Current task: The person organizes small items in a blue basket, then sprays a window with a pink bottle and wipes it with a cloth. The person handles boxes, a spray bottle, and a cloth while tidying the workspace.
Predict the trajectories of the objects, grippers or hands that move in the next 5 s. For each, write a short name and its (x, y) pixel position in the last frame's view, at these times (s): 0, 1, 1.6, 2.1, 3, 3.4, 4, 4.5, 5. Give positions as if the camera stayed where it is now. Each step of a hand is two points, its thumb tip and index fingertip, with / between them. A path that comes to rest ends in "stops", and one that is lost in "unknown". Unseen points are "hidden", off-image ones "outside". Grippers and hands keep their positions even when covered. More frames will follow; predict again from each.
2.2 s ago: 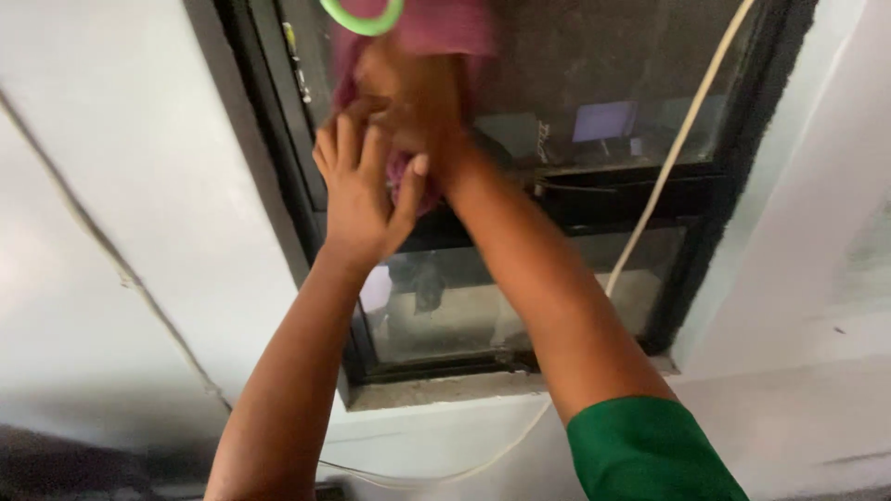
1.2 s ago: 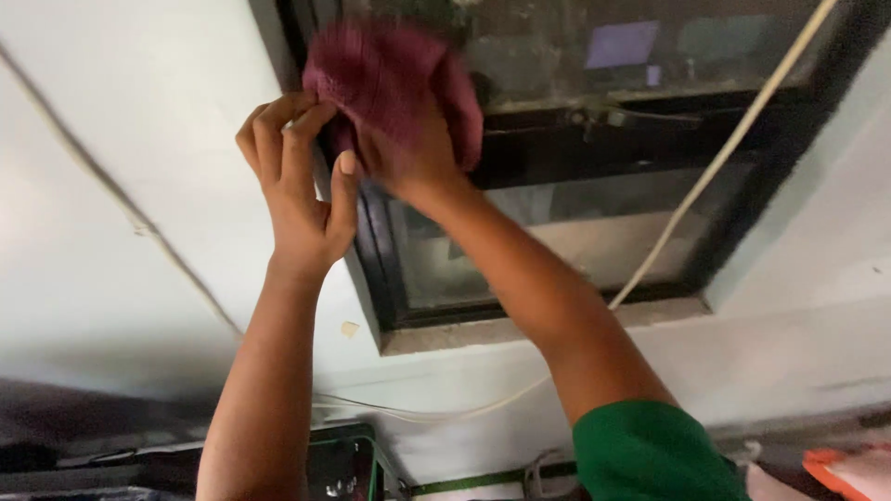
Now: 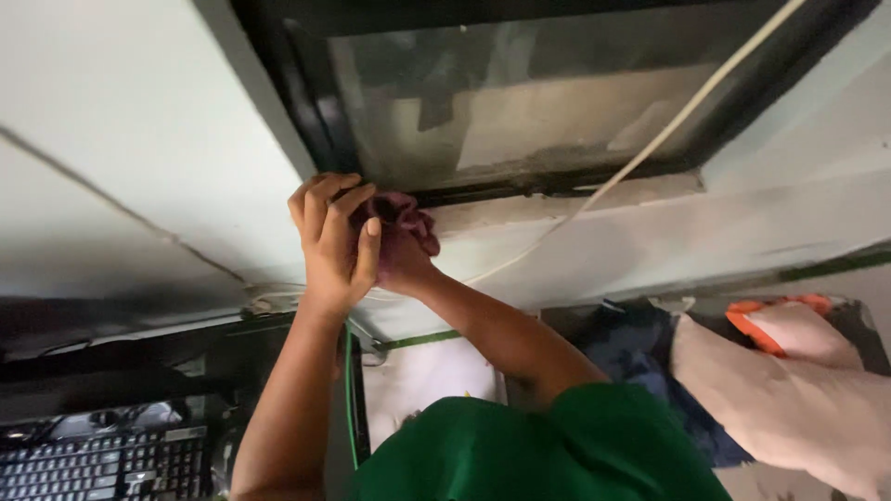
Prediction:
magenta cleaning cloth: (404, 223) (445, 224) (699, 234) (700, 203) (554, 226) (487, 226) (416, 267) (424, 327) (420, 302)
white electrical cable: (599, 195) (599, 195) (599, 195) (594, 207) (550, 253) (518, 257) (523, 275) (512, 295) (570, 211)
left hand: (371, 217)/(364, 188) (408, 233)/(409, 212) (601, 260)/(611, 231) (582, 253)/(586, 218) (533, 289)/(542, 269) (506, 293)/(516, 276) (507, 315)/(522, 293) (416, 316)/(411, 309) (398, 310)/(410, 287)
right hand: (346, 254)/(342, 218) (398, 240)/(397, 218) (694, 246)/(707, 230) (642, 201)/(652, 190) (498, 235)/(505, 227) (439, 252)/(447, 243) (417, 311)/(407, 295) (430, 299)/(416, 290) (491, 349)/(493, 354)

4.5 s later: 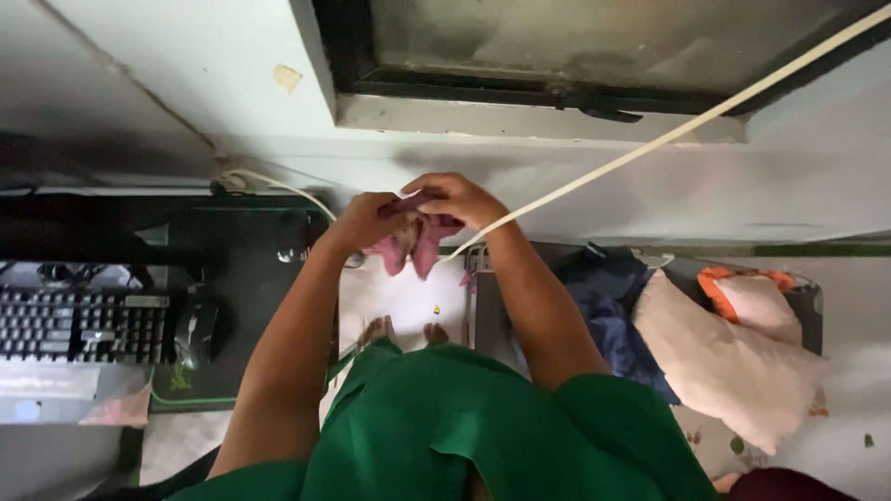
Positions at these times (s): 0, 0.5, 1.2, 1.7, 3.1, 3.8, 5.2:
magenta cleaning cloth: (415, 232) (416, 205) (516, 150) (414, 135) outside outside outside
white electrical cable: (522, 213) (606, 131) stops
left hand: (409, 219)/(404, 211) (391, 209)/(407, 187) (431, 206)/(455, 188) (348, 162)/(348, 142) outside outside outside
right hand: (426, 205)/(413, 192) (475, 268)/(477, 274) (477, 168)/(515, 126) (353, 154)/(363, 118) outside outside outside

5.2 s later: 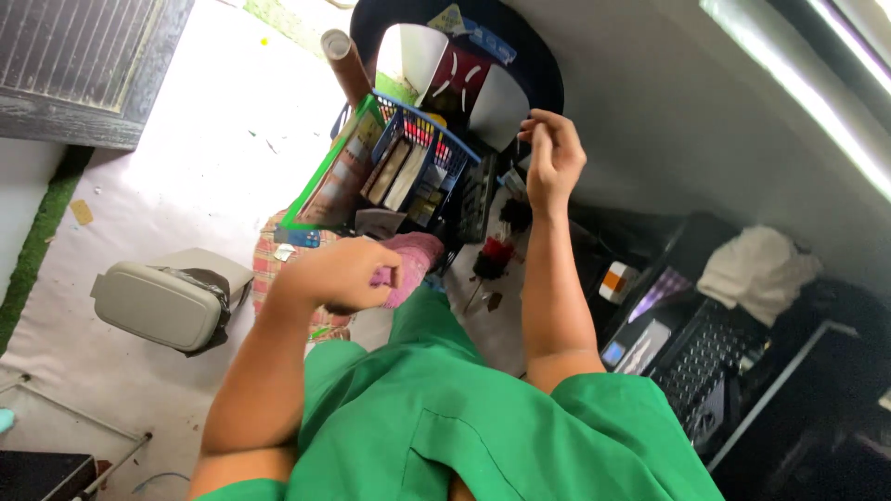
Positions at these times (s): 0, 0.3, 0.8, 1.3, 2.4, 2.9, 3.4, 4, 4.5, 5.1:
magenta cleaning cloth: (406, 264) (407, 156) (424, 14) (417, 51) (502, 473) outside outside outside outside outside
left hand: (382, 293)/(389, 283) (398, 161)/(406, 146) (420, 23)/(423, 6) (412, 42)/(417, 29) outside outside outside outside outside outside
right hand: (539, 128)/(530, 117) (476, 122)/(472, 116) (411, 138)/(414, 130) (428, 155)/(432, 140) outside outside outside outside outside outside

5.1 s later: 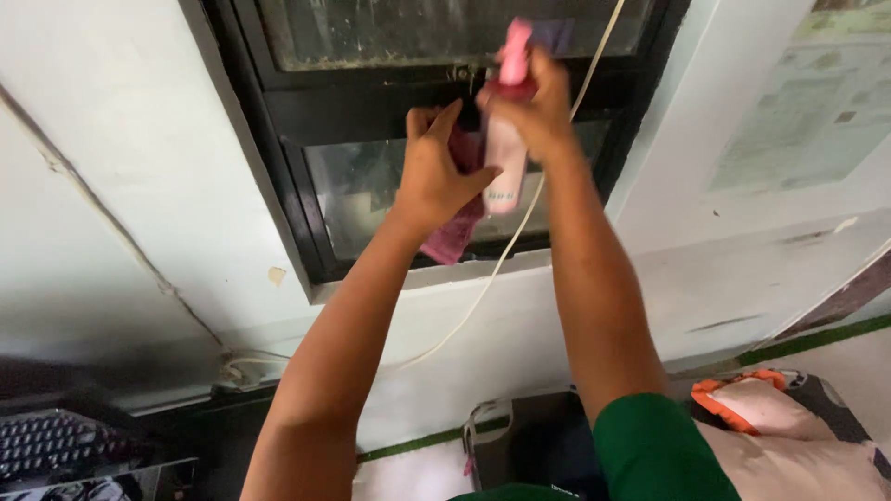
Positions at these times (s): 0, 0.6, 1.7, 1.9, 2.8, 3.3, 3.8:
magenta cleaning cloth: (455, 223) (352, 339) (359, 367) (345, 364) (464, 313) (498, 307) (527, 276)
pink spray bottle: (508, 128) (422, 318) (380, 367) (371, 366) (526, 303) (559, 295) (561, 255)
left hand: (490, 176)/(455, 105) (427, 327)/(396, 281) (364, 371)/(350, 333) (352, 371)/(340, 332) (511, 312)/(508, 281) (540, 306)/(540, 273) (530, 283)/(532, 245)
right hand: (482, 100)/(500, 57) (409, 304)/(410, 260) (357, 362)/(350, 320) (342, 362)/(340, 327) (514, 291)/(527, 271) (546, 280)/(562, 258) (541, 245)/(567, 218)

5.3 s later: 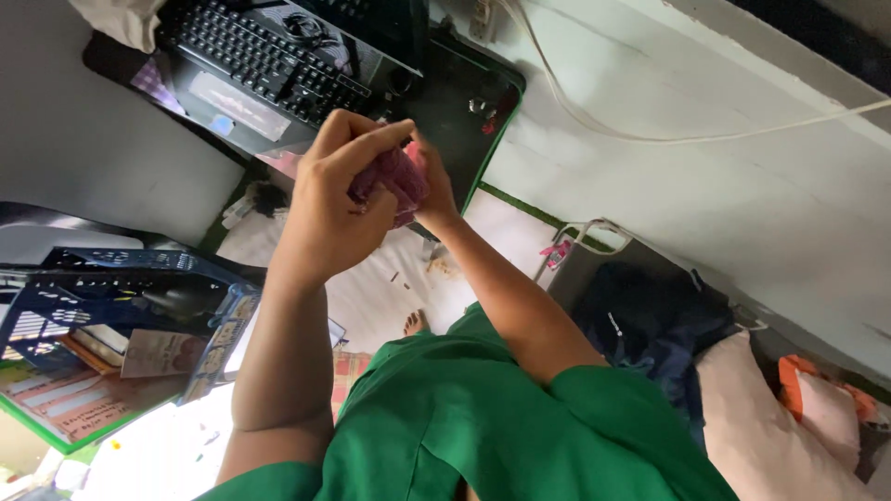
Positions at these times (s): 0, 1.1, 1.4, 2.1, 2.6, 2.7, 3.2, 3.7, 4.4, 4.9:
magenta cleaning cloth: (391, 184) outside (711, 4) (738, 11) outside outside outside (873, 135) (776, 61) (751, 55)
pink spray bottle: (414, 153) (438, 149) (438, 149) (438, 149) hidden hidden hidden hidden hidden hidden
white electrical cable: (752, 135) (752, 135) (752, 135) (752, 135) (752, 135) (752, 135) (820, 105) (811, 3) outside outside
left hand: (376, 189)/(403, 125) (672, 12)/outside outside outside (881, 102)/outside outside (862, 111)/outside (842, 2)/outside (835, 10)/(879, 2) (820, 15)/(875, 3)
right hand: (388, 168)/(397, 131) (724, 2)/outside (649, 22)/outside (670, 9)/outside outside outside (855, 150)/(888, 134) (804, 103)/(845, 81) (712, 59)/(732, 32) (755, 53)/(769, 40)

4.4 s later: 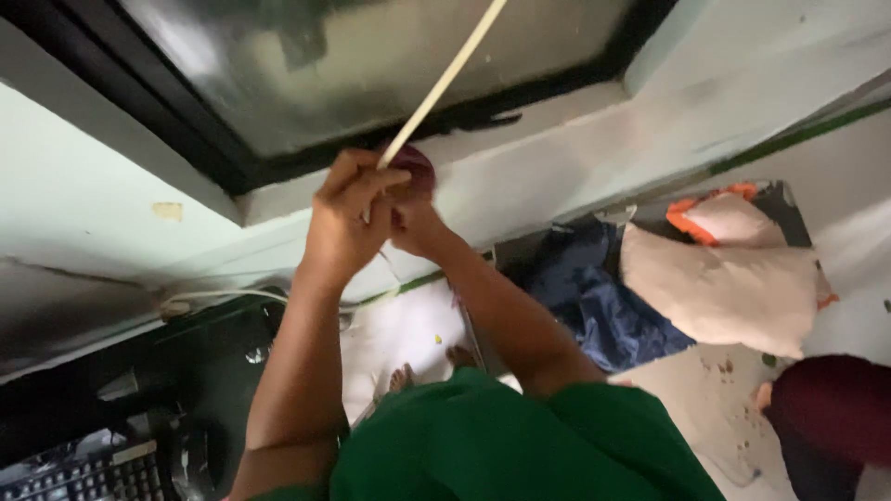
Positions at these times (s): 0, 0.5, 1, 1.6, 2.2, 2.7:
magenta cleaning cloth: (412, 174) (388, 195) (505, 149) outside outside outside
white electrical cable: (386, 160) (386, 157) (559, 102) stops
left hand: (382, 190)/(399, 174) (378, 198)/(398, 175) (403, 171)/(399, 125) (68, 21)/outside outside outside
right hand: (371, 210)/(360, 187) (390, 190)/(388, 179) (514, 162)/(554, 119) outside outside outside

